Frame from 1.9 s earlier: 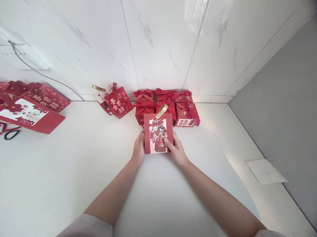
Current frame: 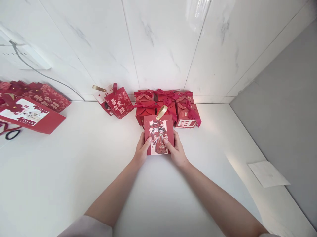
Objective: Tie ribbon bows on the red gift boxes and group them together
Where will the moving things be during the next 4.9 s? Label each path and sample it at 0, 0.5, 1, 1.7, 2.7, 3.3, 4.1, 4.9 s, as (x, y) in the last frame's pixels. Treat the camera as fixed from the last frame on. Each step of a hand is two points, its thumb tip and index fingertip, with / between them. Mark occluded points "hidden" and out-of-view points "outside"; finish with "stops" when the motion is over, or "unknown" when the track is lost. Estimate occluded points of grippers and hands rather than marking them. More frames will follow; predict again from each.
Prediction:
right hand: (166, 139)/(167, 129) (166, 139)/(167, 129) (166, 140)/(167, 129) (166, 140)/(167, 130) (175, 136)/(172, 128) stops

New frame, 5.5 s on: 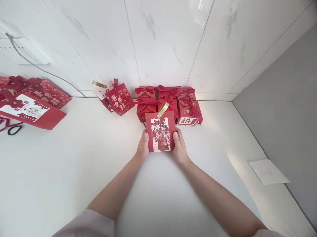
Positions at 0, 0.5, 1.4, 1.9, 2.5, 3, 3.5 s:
red gift box with couple illustration and gold handle: (160, 132) (157, 133) (154, 142) (175, 135) (173, 135) (162, 133) (162, 133)
left hand: (146, 132)/(154, 127) (148, 134)/(144, 123) (136, 143)/(138, 129) (161, 154)/(154, 136) (157, 158)/(157, 133) (144, 141)/(156, 139) (144, 141)/(155, 137)
right hand: (176, 133)/(171, 127) (169, 140)/(172, 127) (173, 133)/(166, 133) (178, 132)/(171, 140) (177, 133)/(171, 139) (175, 131)/(173, 130) (175, 131)/(173, 130)

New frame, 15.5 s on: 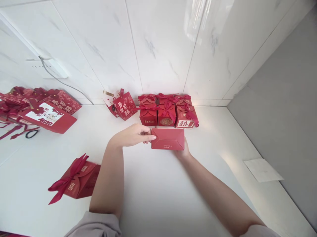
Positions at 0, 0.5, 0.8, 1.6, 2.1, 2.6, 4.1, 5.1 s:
red gift box with couple illustration and gold handle: (168, 139) (164, 143) (161, 141) (157, 139) (160, 143) (162, 144) (162, 144) (165, 150)
left hand: (157, 137)/(149, 143) (156, 127)/(151, 140) (165, 150)/(159, 131) (154, 131)/(154, 131) (157, 137)/(157, 141) (158, 136)/(158, 140) (163, 136)/(166, 134) (165, 141)/(163, 146)
right hand: (174, 133)/(171, 131) (173, 136)/(172, 132) (170, 141)/(182, 128) (176, 135)/(175, 127) (175, 138)/(170, 136) (178, 137)/(178, 135) (174, 137)/(167, 133) (171, 144)/(172, 146)

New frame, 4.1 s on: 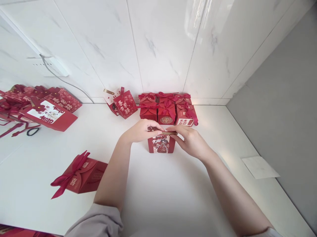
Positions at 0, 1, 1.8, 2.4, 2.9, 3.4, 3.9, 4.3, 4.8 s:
red gift box with couple illustration and gold handle: (161, 142) (165, 147) (165, 143) (160, 136) (157, 139) (157, 135) (157, 131) (157, 142) (158, 145)
left hand: (163, 133)/(166, 132) (165, 139)/(163, 143) (160, 132)/(158, 134) (154, 123)/(153, 121) (163, 140)/(156, 113) unknown
right hand: (174, 135)/(166, 131) (171, 141)/(171, 143) (175, 135)/(175, 132) (173, 141)/(172, 141) (171, 146)/(162, 142) (177, 126)/(171, 131) (169, 143)/(164, 130) (165, 151)/(165, 137) (167, 139)/(164, 140)

